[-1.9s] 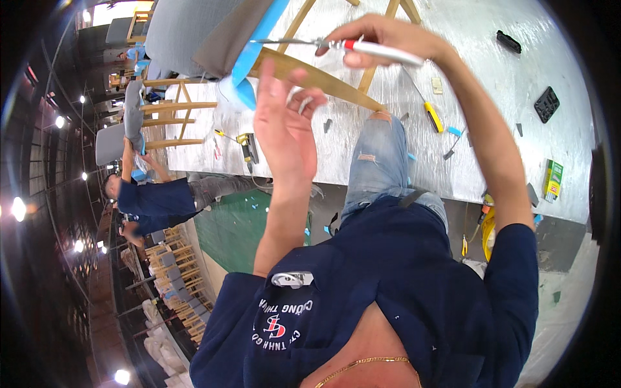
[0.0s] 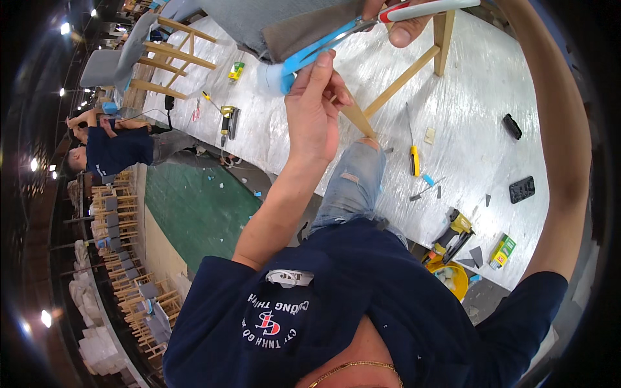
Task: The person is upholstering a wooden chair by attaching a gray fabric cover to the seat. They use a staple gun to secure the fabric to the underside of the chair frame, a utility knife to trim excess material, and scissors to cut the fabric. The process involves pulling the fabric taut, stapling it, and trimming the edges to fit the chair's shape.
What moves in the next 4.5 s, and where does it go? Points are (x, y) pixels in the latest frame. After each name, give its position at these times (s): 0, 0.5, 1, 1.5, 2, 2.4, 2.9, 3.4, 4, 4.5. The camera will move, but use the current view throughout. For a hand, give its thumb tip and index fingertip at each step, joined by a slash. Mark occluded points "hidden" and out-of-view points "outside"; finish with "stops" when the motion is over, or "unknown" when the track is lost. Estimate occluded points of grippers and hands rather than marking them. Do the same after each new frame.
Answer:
red and white handled scissors: (376, 18) (352, 27) (347, 35) (403, 148) (473, 257) (461, 197) (425, 160) (426, 181) (421, 173) (479, 182)
wooden chair with gray fabric cover: (296, 24) (296, 24) (296, 24) (296, 24) (296, 24) (296, 24) (296, 24) (296, 24) (296, 24) (334, 11)
blue foam strip: (309, 56) (301, 63) (313, 65) (387, 156) hidden hidden hidden hidden hidden hidden
blue foam and white batting scrap: (276, 80) (276, 80) (276, 80) (276, 80) (276, 80) (273, 74) (273, 78) (261, 79) (268, 73) (390, 77)
left hand: (321, 59)/(334, 57) (321, 63)/(335, 62) (334, 68)/(345, 65) (388, 171)/(390, 170) (269, 93)/(321, 76) (271, 70)/(283, 66) (303, 88)/(314, 77) (295, 62)/(301, 59) (269, 84)/(283, 78) (341, 52)/(355, 27)
right hand: (403, 52)/(380, 27) (392, 70)/(370, 38) (392, 86)/(372, 48) (391, 164)/(401, 136) (485, 251)/(483, 244) (452, 199)/(461, 186) (412, 168)/(414, 150) (414, 182)/(416, 165) (410, 178)/(412, 161) (469, 182)/(473, 166)

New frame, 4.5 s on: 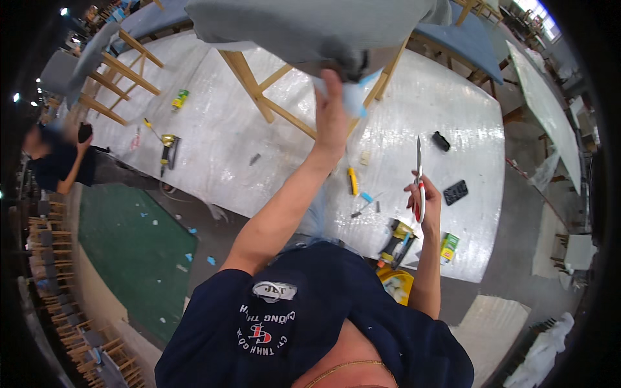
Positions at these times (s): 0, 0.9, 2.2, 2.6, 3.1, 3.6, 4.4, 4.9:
red and white handled scissors: (419, 184) (440, 162) (417, 121) (423, 123) (417, 121) (444, 210) (427, 212) (416, 161)
wooden chair with gray fabric cover: (315, 41) (296, 56) (296, 56) (296, 56) (296, 56) (311, 45) (373, 63) (364, 41)
blue foam and white batting scrap: (351, 97) (355, 99) (356, 111) (359, 106) (357, 108) (513, 84) stops
left hand: (322, 73)/(324, 56) (327, 83)/(342, 81) (374, 109)/(377, 101) (380, 111)/(379, 103) (377, 115)/(377, 106) (267, 34)/(286, 22) (433, 134)/(429, 126) (450, 73)/(444, 61)
right hand: (411, 186)/(412, 172) (425, 176)/(427, 154) (398, 146)/(416, 110) (403, 144)/(419, 110) (401, 143)/(416, 110) (431, 212)/(435, 202) (419, 208)/(421, 197) (403, 161)/(408, 138)

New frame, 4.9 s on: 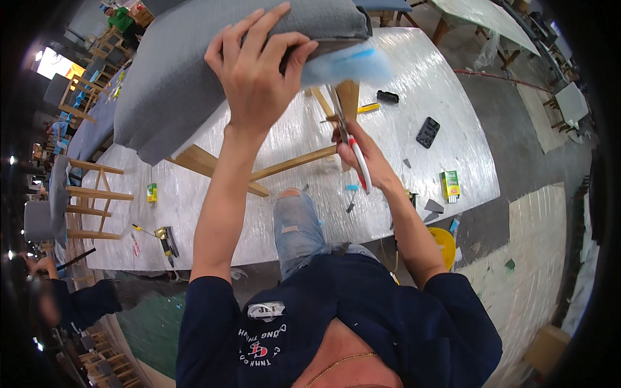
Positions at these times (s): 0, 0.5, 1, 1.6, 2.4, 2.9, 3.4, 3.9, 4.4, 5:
red and white handled scissors: (349, 139) (336, 88) (384, 73) (420, 143) (405, 47) outside outside (391, 23) (389, 173) hidden
wooden chair with gray fabric cover: (223, 82) (208, 59) (210, 46) (213, 22) (203, 23) (191, 36) (194, 31) (193, 30) (209, 4) (202, 21)
blue foam and white batting scrap: (363, 66) (363, 66) (363, 66) (403, 130) hidden hidden hidden hidden hidden hidden
left hand: (312, 48)/(297, 43) (296, 13)/(283, 5) (286, 3)/outside outside outside outside outside outside (290, 0)/outside (289, 11)/outside
right hand: (334, 147)/(333, 123) (323, 94)/(318, 84) (353, 74)/(365, 61) (414, 131)/(419, 129) (393, 66)/(384, 40) (379, 4)/outside outside (389, 36)/(378, 28) (377, 143)/(382, 138) (296, 2)/outside

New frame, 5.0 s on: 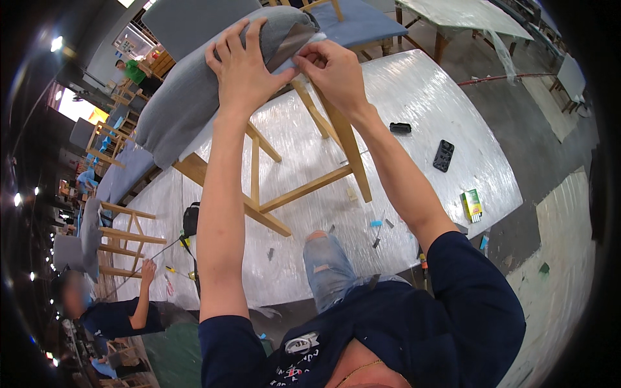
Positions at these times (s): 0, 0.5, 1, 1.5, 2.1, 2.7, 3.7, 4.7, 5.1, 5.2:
wooden chair with gray fabric cover: (218, 87) (219, 83) (228, 93) (226, 98) (222, 95) (232, 91) (236, 92) (208, 135) (214, 139) (213, 144)
left hand: (293, 69)/(267, 20) (302, 61)/(269, 21) (304, 40)/(288, 37) (302, 34)/(286, 36) (303, 35)/(287, 34) (311, 45)/(287, 31) (325, 54)/(310, 36) (242, 165)/(219, 151) (240, 186)/(236, 185) (247, 192)/(244, 191)
right hand: (298, 60)/(303, 54) (322, 71)/(326, 68) (319, 52)/(317, 63) (313, 45)/(312, 54) (320, 48)/(314, 55) (324, 54)/(320, 63) (354, 90)/(337, 105) (250, 143)/(265, 158) (258, 166)/(267, 182) (263, 172)/(271, 188)

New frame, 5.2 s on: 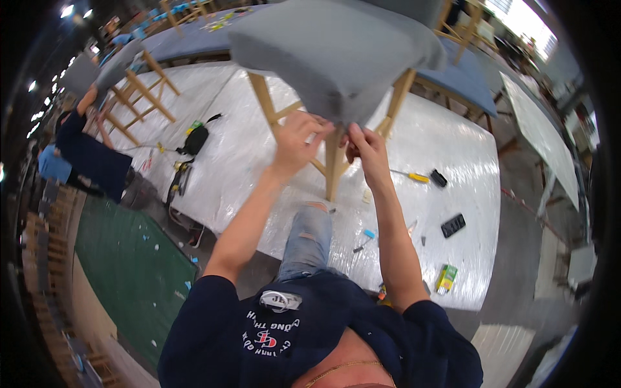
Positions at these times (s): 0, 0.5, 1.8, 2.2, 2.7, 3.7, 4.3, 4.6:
red and white handled scissors: hidden (420, 222) (360, 168) (370, 139) (363, 143) (384, 217) stops
wooden chair with gray fabric cover: (335, 68) (341, 69) (323, 82) (327, 75) (324, 78) (335, 91) (331, 89) (323, 85)
left hand: (327, 128)/(328, 125) (361, 108)/(328, 61) (320, 117)/(296, 53) (319, 113)/(300, 48) (320, 114)/(296, 49) (345, 88)/(347, 32) (347, 101)/(353, 47) (337, 96)/(353, 40)
right hand: (356, 124)/(346, 141) (343, 140)/(331, 150) (343, 180)/(347, 154) (325, 156)/(326, 120) (324, 159)/(322, 131) (353, 142)/(343, 140) (329, 108)/(323, 120) (319, 99)/(314, 106)

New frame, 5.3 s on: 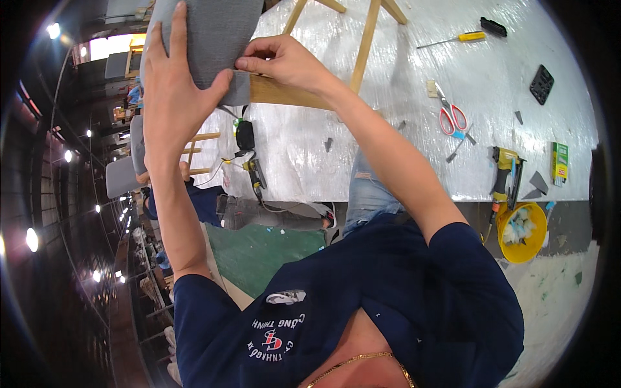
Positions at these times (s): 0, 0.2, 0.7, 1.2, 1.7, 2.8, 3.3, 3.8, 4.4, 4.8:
red and white handled scissors: (449, 113) (449, 113) (449, 113) (446, 114) (346, 96) (297, 89) (307, 89) (425, 105) (431, 115) (431, 115)
wooden chair with gray fabric cover: (218, 48) (215, 51) (226, 42) (211, 63) (211, 65) (208, 59) (210, 53) (217, 51) (219, 63) (224, 31)
left hand: (229, 66)/(189, 1) (220, 77)/(191, 3) (233, 58)/(193, 5) (253, 93)/(244, 89) (252, 97)/(247, 97) (248, 96)/(246, 97) (248, 96)/(246, 98) (211, 44)/(159, 6) (221, 55)/outside (225, 50)/outside
right hand: (235, 67)/(241, 68) (228, 67)/(226, 63) (256, 67)/(256, 65) (447, 123)/(452, 107) (349, 119)/(341, 89) (303, 110)/(289, 85) (310, 111)/(297, 86) (414, 116)/(422, 109) (242, 75)/(252, 77) (238, 66)/(242, 63)

